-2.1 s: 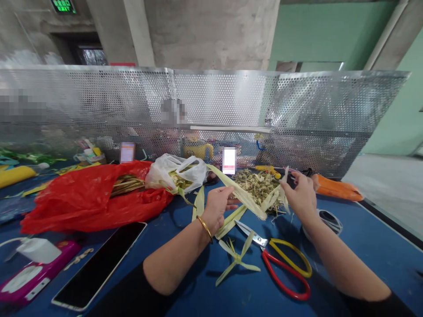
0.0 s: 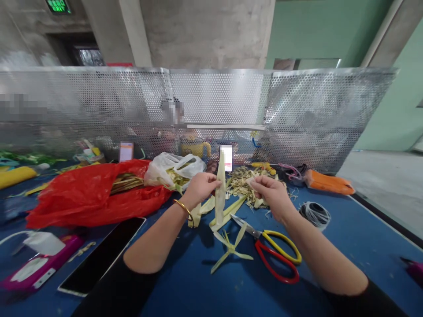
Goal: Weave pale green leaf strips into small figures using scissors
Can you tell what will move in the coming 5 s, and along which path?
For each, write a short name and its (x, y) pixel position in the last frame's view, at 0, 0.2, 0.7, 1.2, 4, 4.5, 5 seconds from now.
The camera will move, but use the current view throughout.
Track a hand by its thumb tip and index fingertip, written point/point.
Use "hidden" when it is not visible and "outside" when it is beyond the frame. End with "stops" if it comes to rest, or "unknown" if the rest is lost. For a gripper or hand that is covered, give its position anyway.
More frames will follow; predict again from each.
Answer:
wide pale green leaf: (220, 192) (210, 206) hidden hidden hidden hidden hidden
narrow pale leaf strip: (253, 184) (253, 187) (246, 213) (257, 219) (241, 203) (239, 203) (238, 203)
left hand: (221, 184)/(222, 188) (214, 193)/(214, 197) (231, 204)/(234, 200) (251, 217)/(246, 221) (239, 206)/(240, 210) stops
right hand: (249, 182)/(253, 187) (249, 188)/(248, 188) (250, 218)/(249, 220) (265, 220)/(265, 218) unknown

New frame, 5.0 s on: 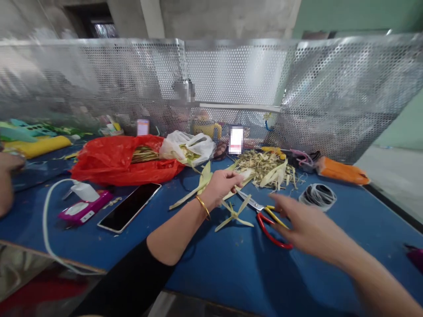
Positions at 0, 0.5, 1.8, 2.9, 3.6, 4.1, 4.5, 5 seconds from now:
narrow pale leaf strip: (245, 177) (240, 176) (240, 182) (259, 179) (262, 178) (243, 180) (244, 185) (246, 184)
scissors with red and yellow handles: (266, 216) (272, 210) (277, 208) (304, 228) stops
left hand: (244, 178)/(243, 184) (243, 179)/(241, 181) (246, 182)/(243, 186) (255, 187)/(255, 186) (253, 176)/(255, 189) (255, 192)/(250, 195) (255, 195)/(250, 196) (255, 192)/(253, 198)
right hand: (278, 225)/(270, 202) (274, 220)/(264, 201) (270, 209)/(266, 200) (267, 172)/(267, 175) (272, 191)/(263, 188) (256, 204)/(246, 205) (256, 198)/(253, 200) (253, 198)/(255, 195)

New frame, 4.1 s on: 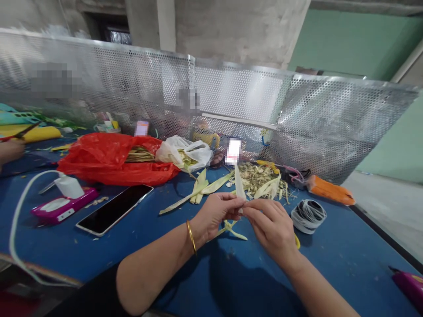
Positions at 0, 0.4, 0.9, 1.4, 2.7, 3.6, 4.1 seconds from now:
narrow pale leaf strip: (239, 188) (240, 193) (241, 193) (242, 196) (244, 194) (244, 197) (245, 188)
right hand: (251, 213)/(241, 213) (251, 206)/(248, 209) (248, 207)/(250, 204) (250, 208)/(252, 194) (250, 207)/(253, 209) (252, 208)/(244, 209) (252, 205)/(251, 209)

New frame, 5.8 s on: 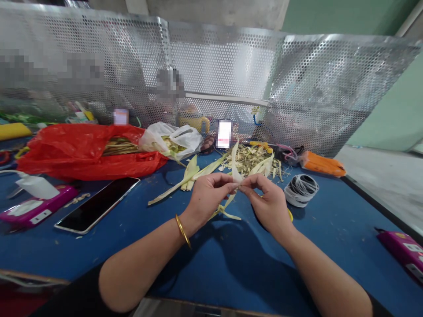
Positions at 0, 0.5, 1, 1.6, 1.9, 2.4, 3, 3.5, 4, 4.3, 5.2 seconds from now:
narrow pale leaf strip: (235, 170) (241, 170) (240, 169) (246, 176) (234, 190) (242, 190) (244, 190) (231, 187) (243, 190) (235, 189) (240, 189)

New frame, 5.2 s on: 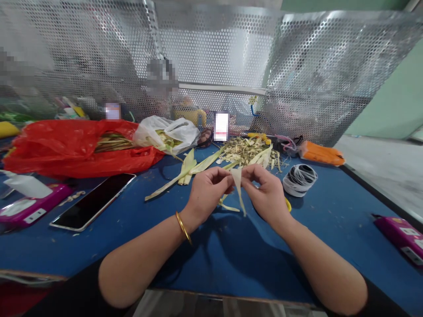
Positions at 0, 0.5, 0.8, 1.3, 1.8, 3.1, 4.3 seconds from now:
narrow pale leaf strip: (237, 180) (228, 178) (242, 180) (238, 177) (223, 173) (245, 178) (234, 173)

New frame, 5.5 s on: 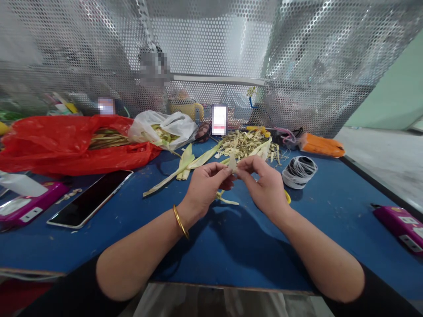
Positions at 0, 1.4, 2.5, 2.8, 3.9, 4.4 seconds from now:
narrow pale leaf strip: (233, 165) (233, 167) (235, 167) (233, 166) (241, 167) (236, 169)

